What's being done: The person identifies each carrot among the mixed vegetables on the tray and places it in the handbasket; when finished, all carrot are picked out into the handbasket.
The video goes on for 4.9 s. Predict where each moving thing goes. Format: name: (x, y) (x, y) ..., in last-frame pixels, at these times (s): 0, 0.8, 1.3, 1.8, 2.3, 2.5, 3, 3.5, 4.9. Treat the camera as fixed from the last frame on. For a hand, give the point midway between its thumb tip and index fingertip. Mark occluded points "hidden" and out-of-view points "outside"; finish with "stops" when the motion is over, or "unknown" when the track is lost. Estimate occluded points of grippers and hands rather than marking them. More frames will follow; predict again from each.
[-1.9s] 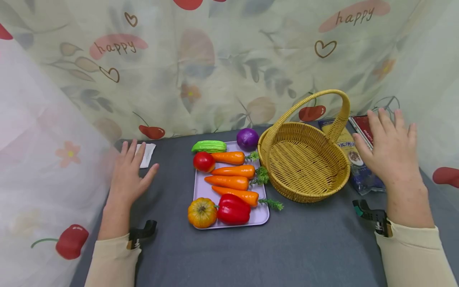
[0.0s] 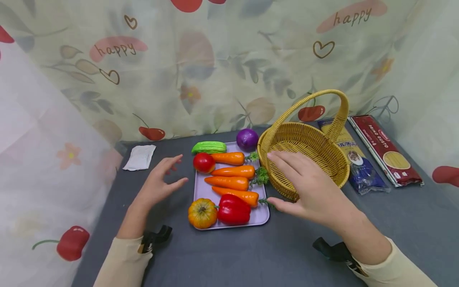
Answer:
orange carrot with green leaves: (239, 196) (239, 196) (238, 196) (238, 194) (237, 186) (240, 184) (261, 170) (314, 146) (330, 132)
left hand: (187, 168) (197, 181) unknown
right hand: (266, 178) (250, 196) (251, 197) (252, 195) (254, 190) (258, 188) (284, 178) (333, 159) (339, 144)

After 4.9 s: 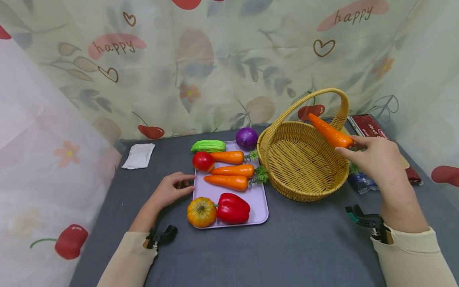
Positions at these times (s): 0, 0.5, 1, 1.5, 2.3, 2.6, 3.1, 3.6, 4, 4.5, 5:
orange carrot with green leaves: (331, 132) (309, 143) (305, 153) (300, 159) stops
right hand: (339, 143) (315, 154) (310, 165) (318, 149) (292, 149) (263, 166) (243, 177) (240, 182) (239, 183) stops

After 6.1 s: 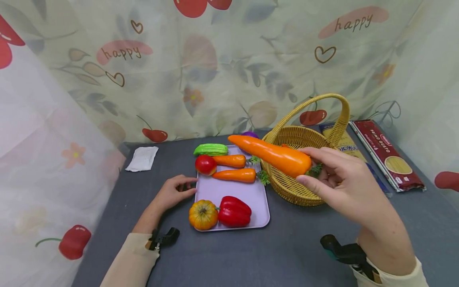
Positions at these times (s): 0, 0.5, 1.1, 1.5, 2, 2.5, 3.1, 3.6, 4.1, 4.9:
orange carrot with green leaves: (274, 155) (339, 138) (349, 135) (331, 140) (312, 148) (307, 153) (302, 159) stops
right hand: (296, 167) (360, 149) (365, 141) (343, 142) (321, 150) (313, 154) (311, 162) (318, 144) (313, 143) (254, 169)

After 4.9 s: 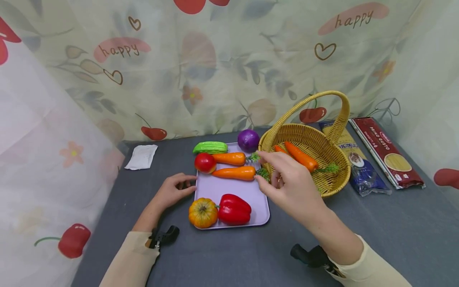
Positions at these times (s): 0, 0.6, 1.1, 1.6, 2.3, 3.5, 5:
orange carrot with green leaves: (237, 173) (237, 173) (237, 174) (237, 179) (245, 180) (332, 145) (310, 153)
right hand: (254, 167) (239, 175) (247, 172) (253, 181) (255, 185) (351, 155) (317, 157)

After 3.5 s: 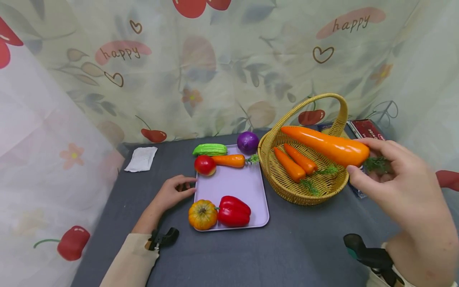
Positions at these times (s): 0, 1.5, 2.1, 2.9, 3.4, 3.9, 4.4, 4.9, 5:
orange carrot with green leaves: (331, 147) (309, 154) stops
right hand: (349, 156) (316, 159) (321, 137) (258, 157) (231, 164) (244, 163) (242, 163) (240, 177) (239, 177)

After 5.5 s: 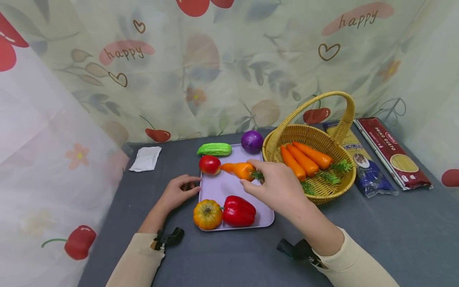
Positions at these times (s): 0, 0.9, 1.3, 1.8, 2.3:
orange carrot with green leaves: (240, 170) (338, 142) (356, 133) (326, 143) (317, 155)
right hand: (245, 171) (356, 147) (370, 133) (334, 142) (322, 158)

